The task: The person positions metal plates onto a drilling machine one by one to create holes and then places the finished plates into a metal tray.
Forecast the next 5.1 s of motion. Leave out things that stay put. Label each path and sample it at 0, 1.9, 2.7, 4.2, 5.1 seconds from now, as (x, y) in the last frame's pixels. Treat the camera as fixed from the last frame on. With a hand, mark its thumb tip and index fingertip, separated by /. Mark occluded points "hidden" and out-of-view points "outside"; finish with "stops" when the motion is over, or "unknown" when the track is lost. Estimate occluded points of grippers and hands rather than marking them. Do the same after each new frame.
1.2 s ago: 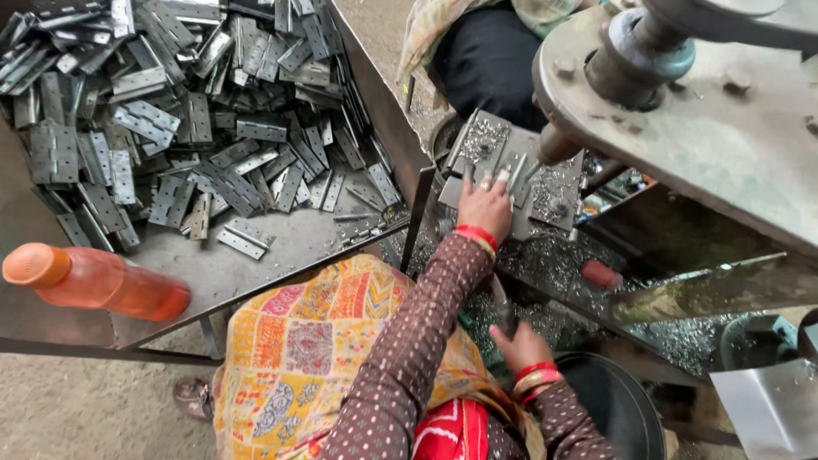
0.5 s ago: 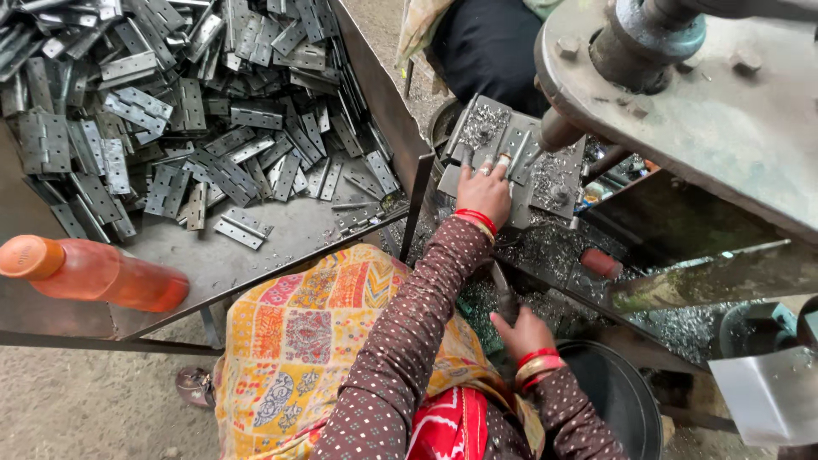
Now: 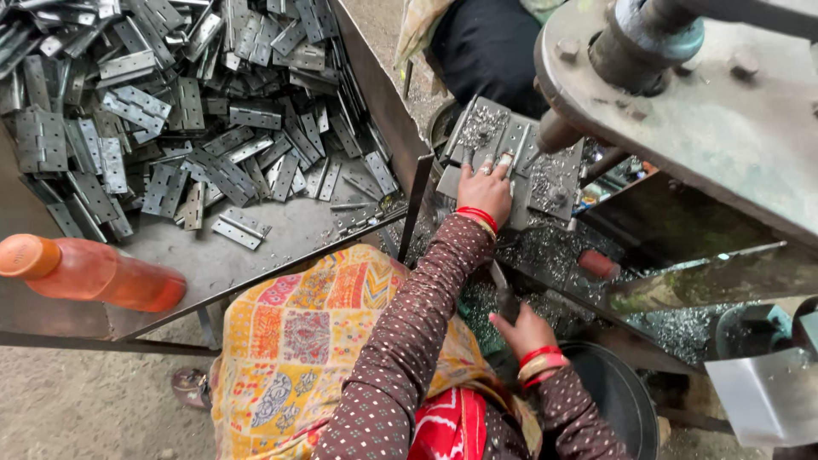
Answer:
steel hinge plate: (514, 148) hidden (530, 130) stops
steel hinge plate: (239, 230) (299, 278) (330, 237) (518, 176) (520, 171)
left hand: (505, 185)/(501, 189) (320, 258)/(317, 246) (341, 229)/(335, 208) (509, 203)/(505, 201) (507, 201)/(504, 201)
right hand: (492, 316)/(514, 315) (456, 274)/(470, 276) (504, 310)/(522, 306) (496, 318)/(515, 318) (496, 320)/(521, 321)

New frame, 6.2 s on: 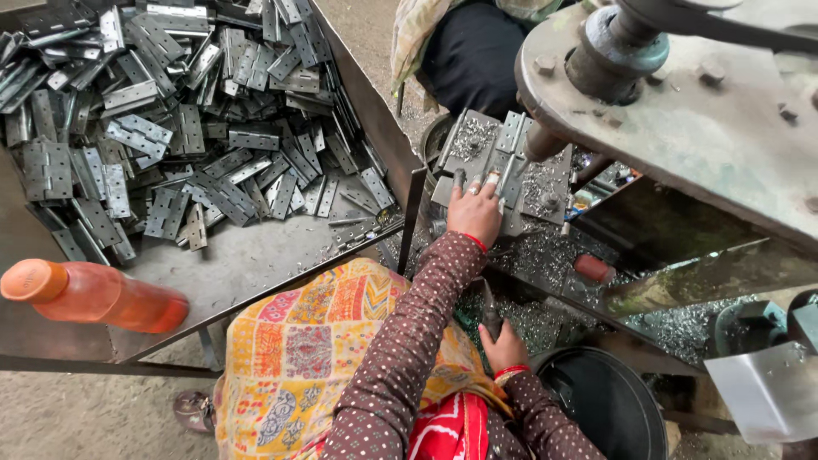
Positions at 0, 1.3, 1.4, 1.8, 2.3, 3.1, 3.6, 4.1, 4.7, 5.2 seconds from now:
steel hinge plate: (501, 175) (506, 159) (504, 160) (499, 224) (484, 191) (498, 193) (503, 188) (502, 179) (506, 165) (506, 155)
cloth-wrapped drill lever handle: (492, 321) (494, 324) (502, 317) (504, 311) (505, 312) (508, 312) (498, 323) (492, 323) (492, 321) (502, 319)
left hand: (497, 210)/(494, 204) (502, 192)/(498, 197) (499, 198)/(495, 203) (500, 249)/(502, 235) (493, 215)/(491, 192) (499, 217)/(493, 205) (493, 216)/(489, 210) (496, 208)/(493, 201) (496, 199)/(493, 196) (497, 194)/(496, 192)

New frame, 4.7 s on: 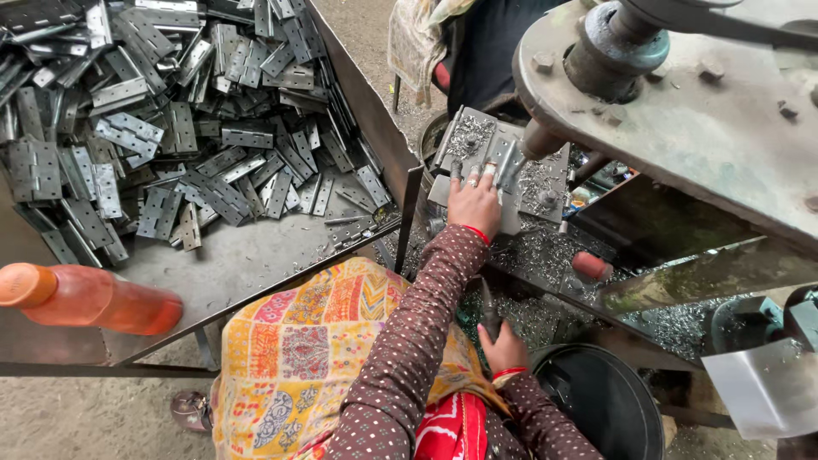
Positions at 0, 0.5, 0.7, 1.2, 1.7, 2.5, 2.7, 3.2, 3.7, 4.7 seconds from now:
steel hinge plate: (502, 164) (503, 154) (502, 146) (500, 151) (504, 151) (507, 126) stops
cloth-wrapped drill lever handle: (491, 321) (501, 319) (498, 318) (503, 313) (498, 316) (519, 315) (522, 326) stops
left hand: (493, 199)/(490, 195) (494, 193)/(493, 191) (493, 186)/(491, 186) (492, 185)/(489, 181) (494, 185)/(489, 190) (474, 222)/(475, 195) (417, 289)/(415, 262) (370, 301)/(366, 273) stops
right hand: (482, 326)/(498, 328) (489, 324)/(507, 323) (486, 325)/(503, 324) (488, 320)/(509, 317) (485, 324)/(503, 325) (508, 311)/(525, 304) (551, 280)/(565, 269) (538, 189)/(548, 173) (526, 184)/(532, 174) (549, 155)/(550, 150)

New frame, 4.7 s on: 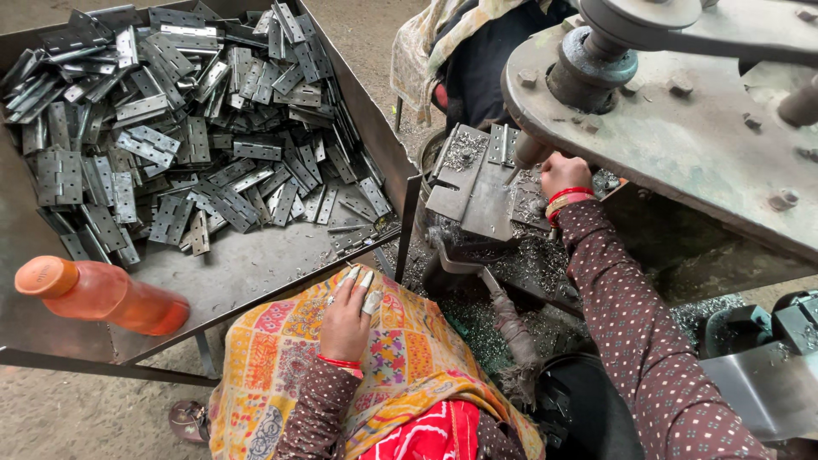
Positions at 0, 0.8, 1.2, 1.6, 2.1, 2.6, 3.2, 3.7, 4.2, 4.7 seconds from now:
steel hinge plate: (229, 204) (229, 204) (229, 204) (229, 204) (229, 204) (229, 204) (229, 204) (229, 204) (239, 199) (263, 207)
cloth-wrapped drill lever handle: (513, 327) (513, 327) (513, 327) (513, 327) (513, 327) (513, 327) (517, 314) (508, 292) (513, 298) (500, 279)
left hand: (369, 303)/(363, 282) (366, 308)/(365, 283) (368, 308)/(367, 282) (372, 307)/(370, 284) (374, 306)/(372, 284) (374, 306)/(373, 280) (374, 291)/(371, 266) (306, 242)/(290, 224) (267, 205)/(244, 203) (275, 215)/(253, 209)
right hand: (542, 171)/(543, 167) (529, 167)/(538, 156) (544, 185)/(547, 181) (551, 164)/(552, 157) (538, 196)/(539, 186) (571, 210)/(572, 204) (544, 287)/(536, 295) (525, 279)/(552, 279) (533, 282)/(558, 285) (518, 290)/(542, 296)

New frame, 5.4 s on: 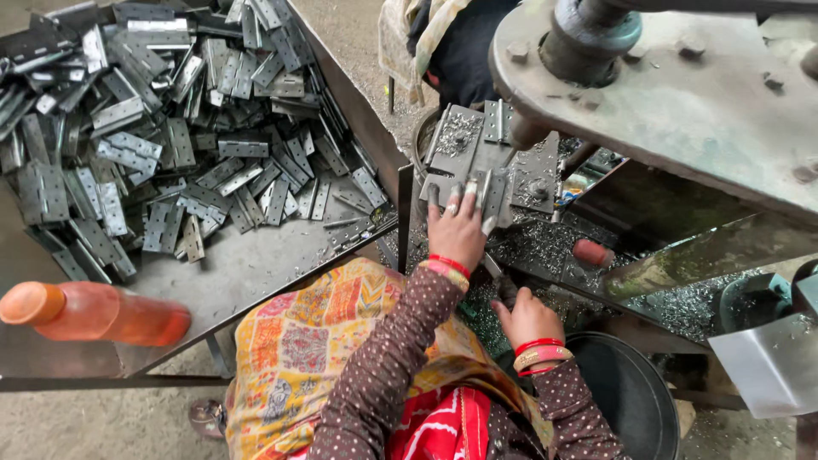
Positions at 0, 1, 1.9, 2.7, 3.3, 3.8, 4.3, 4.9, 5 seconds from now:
steel hinge plate: (482, 198) (490, 186) (497, 172) (493, 156) (494, 147) (493, 237) (485, 192) (484, 180) (484, 186)
cloth-wrapped drill lever handle: (509, 295) (505, 301) (494, 317) (495, 317) (492, 318) (504, 311) (507, 310) (493, 315) (489, 322)
left hand: (488, 217)/(476, 202) (483, 205)/(481, 198) (488, 191)/(486, 188) (483, 193)/(483, 190) (486, 185)/(487, 184) (488, 253)/(489, 238) (485, 220)/(484, 198) (482, 204)/(476, 200) (483, 202)/(477, 201)
right hand: (494, 302)/(523, 304) (492, 313)/(517, 310) (483, 322)/(503, 318) (484, 322)/(507, 315) (481, 324)/(499, 321) (490, 320)/(514, 316) (491, 319)/(515, 312) (484, 323)/(504, 320) (480, 325)/(501, 319)

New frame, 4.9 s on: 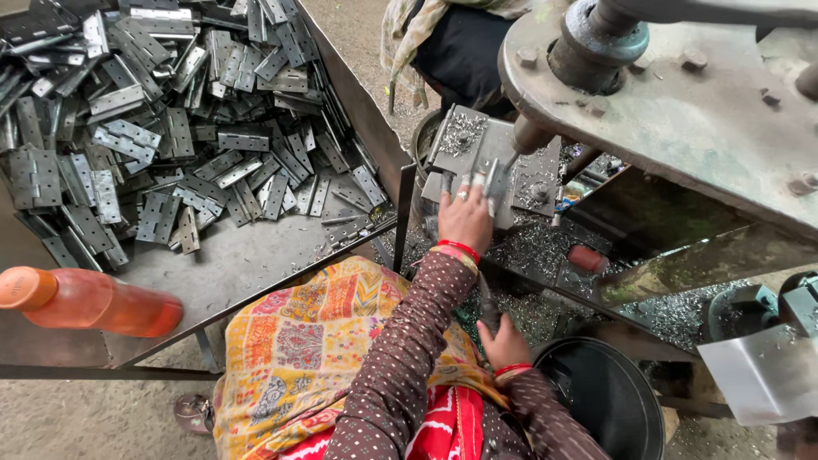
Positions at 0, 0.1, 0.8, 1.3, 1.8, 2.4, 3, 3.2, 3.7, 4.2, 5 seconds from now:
steel hinge plate: (489, 183) (489, 189) (493, 173) (501, 165) (502, 151) hidden hidden hidden hidden hidden hidden
cloth-wrapped drill lever handle: (491, 317) (487, 324) (489, 314) (490, 320) (494, 317) (508, 308) (516, 308) stops
yellow patchwork cloth: (314, 350) (314, 350) (314, 350) (314, 350) (314, 350) (314, 350) (291, 378) (291, 374) (293, 373) (291, 372) (303, 361)
left hand: (486, 207)/(480, 203) (486, 205)/(480, 204) (487, 204)/(484, 199) (490, 193)/(489, 193) (492, 191)/(491, 193) (325, 325)/(319, 308) (284, 444)/(284, 418) (283, 442)/(284, 418) (276, 451)/(283, 434) (278, 457)/(285, 440) (277, 458)/(286, 442)
right hand: (481, 324)/(501, 322) (477, 327)/(498, 322) (478, 322)/(497, 322) (480, 326)/(498, 327) (483, 324)/(503, 324) (502, 325)/(519, 303) (429, 365)/(424, 350) (435, 331)/(437, 323) (439, 351)/(433, 336) (421, 356)/(405, 344) (503, 277)/(508, 263)

